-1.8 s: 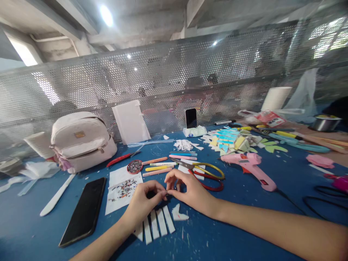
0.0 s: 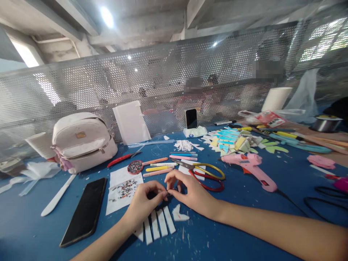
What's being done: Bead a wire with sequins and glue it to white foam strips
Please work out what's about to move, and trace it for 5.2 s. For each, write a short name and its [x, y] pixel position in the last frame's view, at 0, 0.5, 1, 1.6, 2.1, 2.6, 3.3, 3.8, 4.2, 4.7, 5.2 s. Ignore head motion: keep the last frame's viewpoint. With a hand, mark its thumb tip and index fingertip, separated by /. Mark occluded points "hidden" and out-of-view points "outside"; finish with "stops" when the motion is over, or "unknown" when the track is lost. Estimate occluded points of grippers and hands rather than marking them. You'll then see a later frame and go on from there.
right hand: [172, 190]/[166, 184] [171, 190]/[166, 184] [171, 190]/[165, 182] [171, 190]/[165, 183] [171, 191]/[165, 186] [172, 192]/[164, 187] [169, 191]/[170, 194] [170, 191]/[172, 195] stops

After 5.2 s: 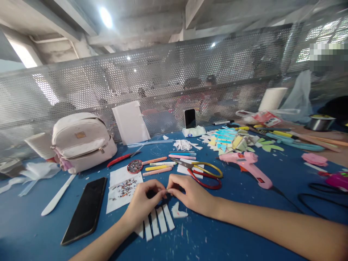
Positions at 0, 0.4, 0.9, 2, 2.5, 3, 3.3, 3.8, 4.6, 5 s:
right hand: [170, 190]/[172, 193] [169, 186]/[166, 179] [168, 190]/[165, 186] [171, 194]/[167, 189] [172, 194]/[165, 192] [169, 192]/[166, 188] stops

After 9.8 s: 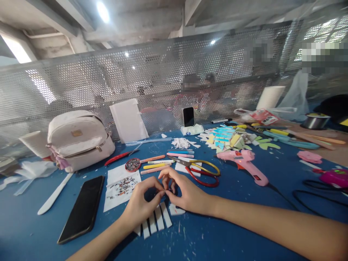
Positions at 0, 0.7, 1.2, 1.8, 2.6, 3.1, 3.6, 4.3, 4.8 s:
right hand: [169, 193]/[160, 180] [169, 185]/[164, 181] [169, 187]/[163, 182] [169, 187]/[162, 181] [169, 188]/[161, 179] [168, 190]/[162, 184] [166, 194]/[161, 187] [167, 196]/[160, 189] [169, 196]/[161, 194]

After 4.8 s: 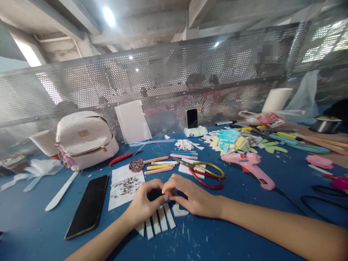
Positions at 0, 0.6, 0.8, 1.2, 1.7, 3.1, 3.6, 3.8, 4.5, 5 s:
right hand: [173, 197]/[165, 194] [171, 195]/[166, 186] [171, 195]/[166, 188] [173, 197]/[164, 190] [173, 193]/[166, 185] [171, 192]/[166, 187] [172, 193]/[166, 188] [172, 194]/[166, 188] [171, 198]/[164, 192] [171, 200]/[164, 192]

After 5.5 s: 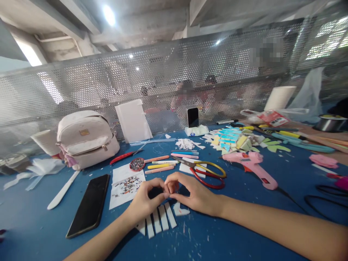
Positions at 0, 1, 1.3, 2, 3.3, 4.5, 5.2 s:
right hand: [171, 196]/[167, 187] [173, 191]/[167, 183] [174, 189]/[169, 185] [174, 190]/[168, 184] [174, 190]/[168, 184] [174, 188]/[171, 184] [173, 188]/[171, 184]

